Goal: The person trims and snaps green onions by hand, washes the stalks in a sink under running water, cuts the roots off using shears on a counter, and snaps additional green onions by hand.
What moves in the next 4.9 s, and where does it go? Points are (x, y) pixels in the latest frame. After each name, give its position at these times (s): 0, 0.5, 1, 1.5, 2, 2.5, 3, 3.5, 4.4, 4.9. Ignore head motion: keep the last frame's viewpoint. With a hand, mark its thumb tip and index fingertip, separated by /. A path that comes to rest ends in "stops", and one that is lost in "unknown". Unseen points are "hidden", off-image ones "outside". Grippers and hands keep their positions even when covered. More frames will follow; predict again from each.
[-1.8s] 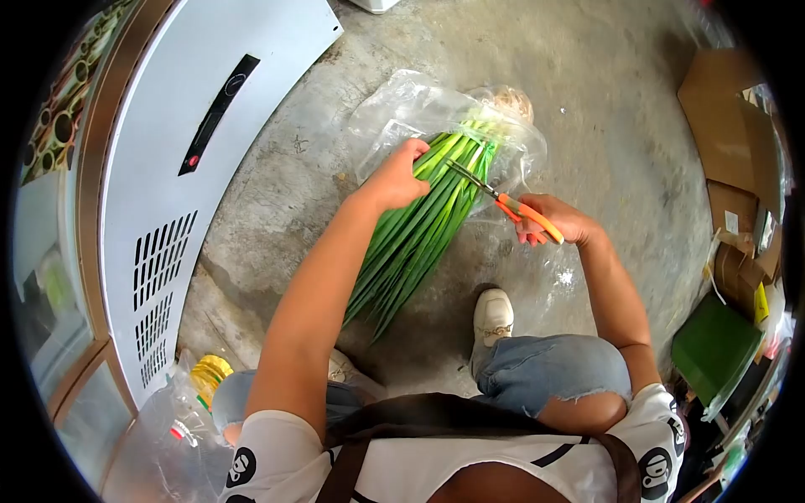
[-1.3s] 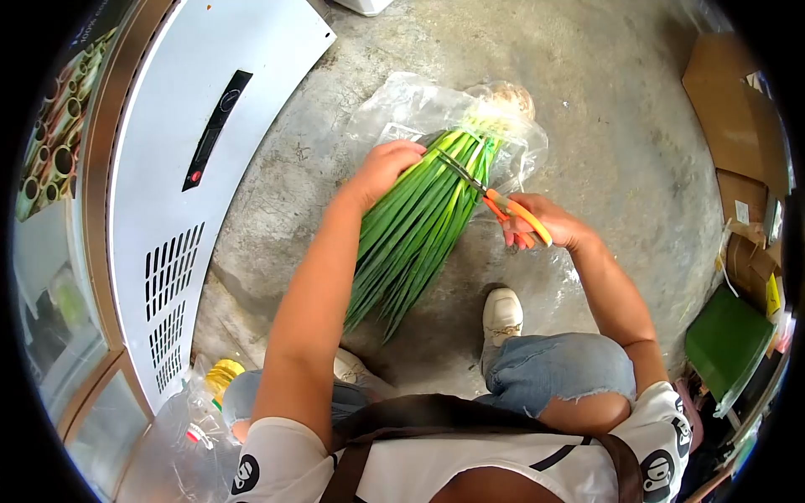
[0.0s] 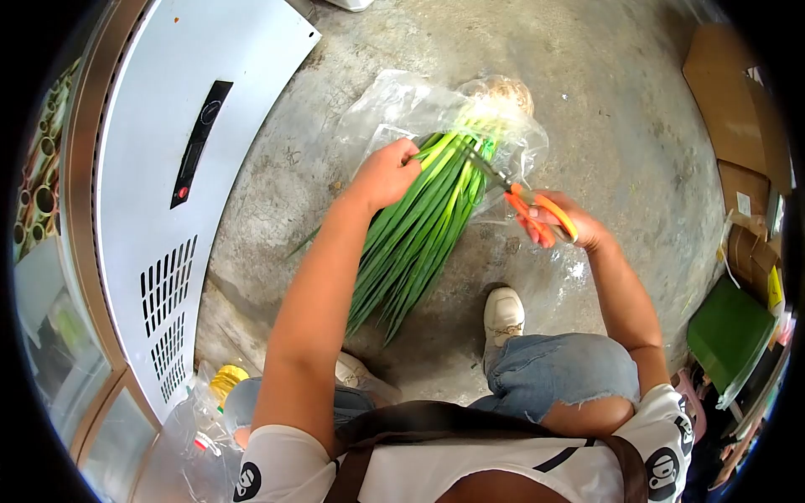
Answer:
orange-handled scissors: (516, 191) (535, 137) (546, 146) stops
large bundle of whole green onions: (425, 207) (439, 200) (441, 204) (441, 210) (440, 211) (433, 207) (431, 209) (431, 203) (411, 216) (424, 208)
green plastic tie: (478, 124) (478, 124) (485, 144) (496, 158) (493, 159) (478, 179) (532, 157) (443, 114) (445, 123) (445, 123)
left hand: (419, 163)/(412, 157) (455, 143)/(448, 119) (468, 157)/(480, 135) (477, 156)/(481, 150) (482, 159)/(481, 151) (479, 149)/(476, 148) (470, 142)/(466, 138) (407, 116)/(391, 108) (401, 165)/(397, 157) (386, 152)/(387, 148)
right hand: (528, 210)/(524, 219) (546, 161)/(550, 138) (483, 167)/(499, 163) (515, 170)/(507, 172) (486, 179)/(489, 175) (481, 178)/(496, 169) (545, 162)/(545, 169) (529, 184)/(527, 167) (419, 154)/(414, 149) (449, 105)/(456, 96)

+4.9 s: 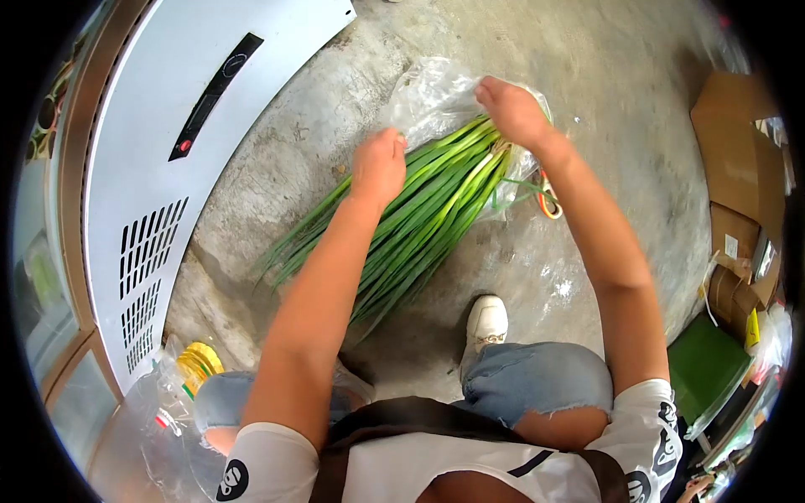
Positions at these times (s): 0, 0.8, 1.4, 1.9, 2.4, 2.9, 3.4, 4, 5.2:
large bundle of whole green onions: (428, 204) (427, 208) (426, 215) (431, 221) (428, 221) (439, 211) stops
bunch of green onion leaf tops: (321, 220) (324, 213) (319, 217) (329, 211) (323, 212) (327, 211) (338, 227) (338, 214) (320, 218)
bunch of green onion root ends: hidden hidden (457, 143) (512, 130) (497, 132) (496, 95) (530, 129) (523, 116) (471, 133)
left hand: (399, 142)/(399, 138) (433, 152)/(428, 150) (417, 166)/(412, 161) (439, 151)/(433, 143) (427, 173)/(423, 170) (419, 149)/(414, 145) (459, 165)/(452, 153) (444, 159)/(438, 148) (449, 155)/(445, 152)
right hand: (470, 106)/(478, 98) (454, 151)/(446, 143) (452, 149)/(451, 139) (462, 154)/(456, 149) (449, 166)/(443, 156) (482, 96)/(488, 92) (489, 150)/(478, 142) (468, 147)/(463, 143) (459, 140)/(459, 129)

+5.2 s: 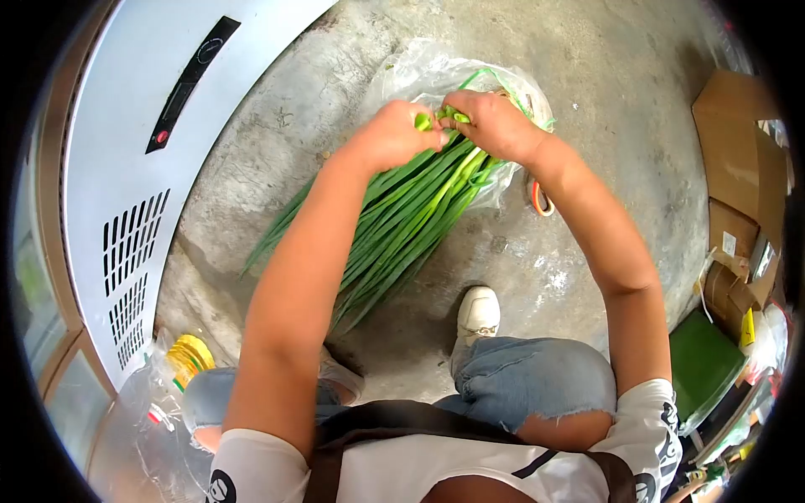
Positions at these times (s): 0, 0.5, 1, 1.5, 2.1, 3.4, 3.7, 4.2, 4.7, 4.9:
bunch of green onion leaf tops: (302, 207) (324, 203) (319, 204) (317, 199) (319, 196) (312, 199) (313, 197) (325, 198) stops
bunch of green onion root ends: (463, 117) (512, 131) (516, 110) (506, 113) (468, 99) (526, 128) (519, 119) (499, 125) (519, 105) (522, 99)
left hand: (439, 140)/(435, 136) (438, 155)/(427, 138) (432, 150)/(420, 131) (425, 152)/(421, 137) (433, 135)/(425, 121) (406, 128)/(396, 122) (425, 151)/(417, 144) (414, 145)/(410, 133) (409, 148)/(408, 135) (416, 139)/(414, 128)
right hand: (450, 124)/(450, 112) (479, 137)/(475, 125) (459, 135)/(451, 131) (456, 152)/(449, 145) (444, 103)/(448, 107) (474, 135)/(468, 128) (470, 133)/(462, 119) (425, 146)/(434, 134) (456, 107)/(449, 104) (475, 109)/(467, 104)

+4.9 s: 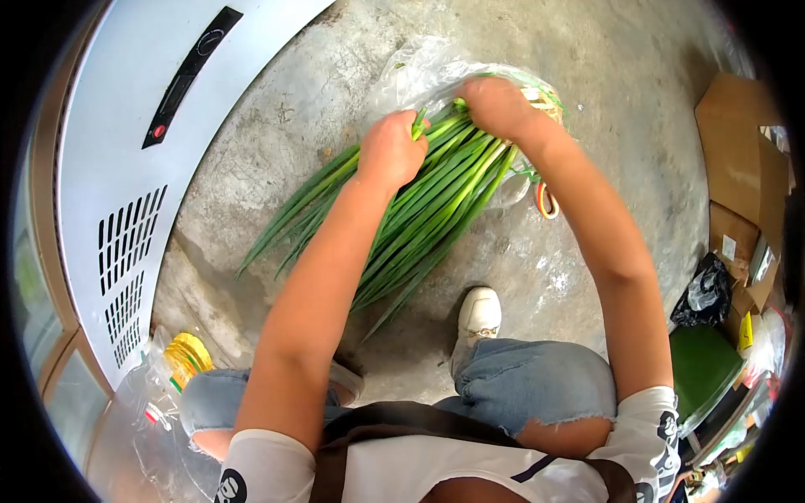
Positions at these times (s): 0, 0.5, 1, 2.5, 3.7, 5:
bunch of green onion leaf tops: (324, 195) (314, 194) (309, 198) (314, 187) (312, 182) (299, 193)
bunch of green onion root ends: (528, 98) (527, 111) (531, 114) (515, 94) (529, 87) (537, 106)
left hand: (421, 136)/(419, 125) (422, 131)/(412, 121) (416, 155)/(413, 148) (434, 126)/(429, 115) (444, 131)/(438, 117) (423, 141)/(409, 137)
right hand: (480, 107)/(472, 102) (463, 136)/(457, 128) (471, 140)/(463, 125) (456, 124)/(452, 122) (473, 117)/(459, 106) (473, 131)/(469, 116)

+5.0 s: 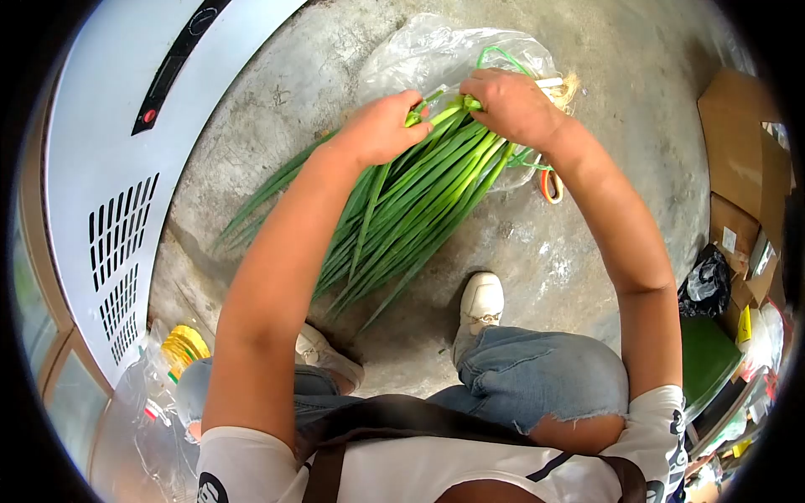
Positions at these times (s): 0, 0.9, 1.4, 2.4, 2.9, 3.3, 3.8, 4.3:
bunch of green onion leaf tops: (296, 176) (326, 198) (336, 188) (315, 192) (305, 212) (292, 200) (257, 199) (251, 290)
bunch of green onion root ends: (545, 88) (538, 92) (538, 81) (528, 119) (511, 121) (484, 113) (534, 117) (587, 170)
left hand: (426, 121)/(411, 118) (418, 127)/(410, 111) (441, 131)/(436, 121) (431, 123)/(428, 111) (448, 150)/(441, 132) (427, 130)/(424, 111) (357, 137)/(344, 121) (263, 67)/outside
right hand: (478, 111)/(474, 96) (496, 76)/(501, 67) (477, 109)/(472, 102) (488, 124)/(485, 111) (478, 142)/(469, 125) (448, 127)/(450, 121) (496, 124)/(498, 114) (498, 198)/(524, 50)

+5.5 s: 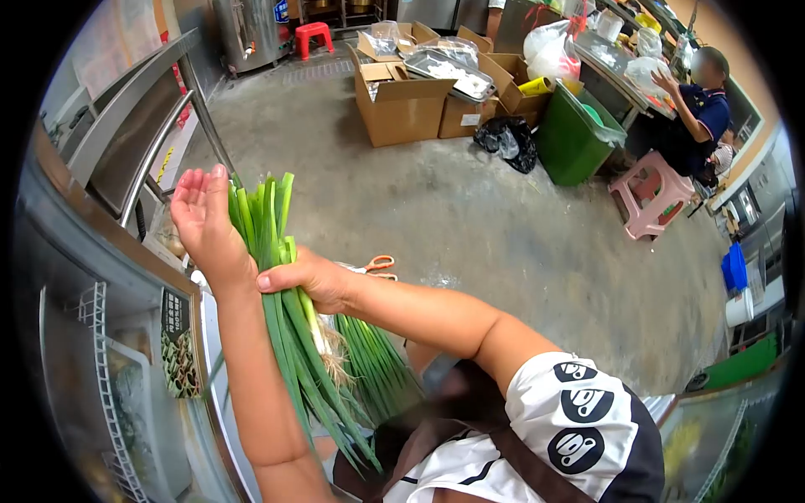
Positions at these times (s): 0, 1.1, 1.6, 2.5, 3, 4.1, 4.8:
large bundle of whole green onions: (371, 358) (371, 358) (371, 358) (371, 358) (371, 358) (371, 358) (370, 323)
bunch of green onion leaf tops: (287, 314) (341, 254) (319, 211) (313, 228) (315, 416) (309, 417) (308, 407)
bunch of green onion root ends: (312, 321) (347, 232) (461, 147) (349, 216) (350, 406) (388, 273) (331, 258)
black plastic bag: (507, 142) (507, 142) (507, 142) (342, 198) (277, 351) (311, 419) (311, 419)
left hand: (219, 170)/(193, 169) (322, 241)/(317, 231) (304, 189)/(290, 182) (308, 203)/(283, 207) (302, 383)/(285, 379) (327, 422)/(299, 421) (347, 308)/(343, 313)
right hand: (261, 282)/(240, 264) (305, 229)/(294, 215) (453, 140)/(452, 135) (345, 221)/(328, 216) (358, 399)/(346, 411) (370, 286)/(363, 284) (336, 286)/(336, 289)

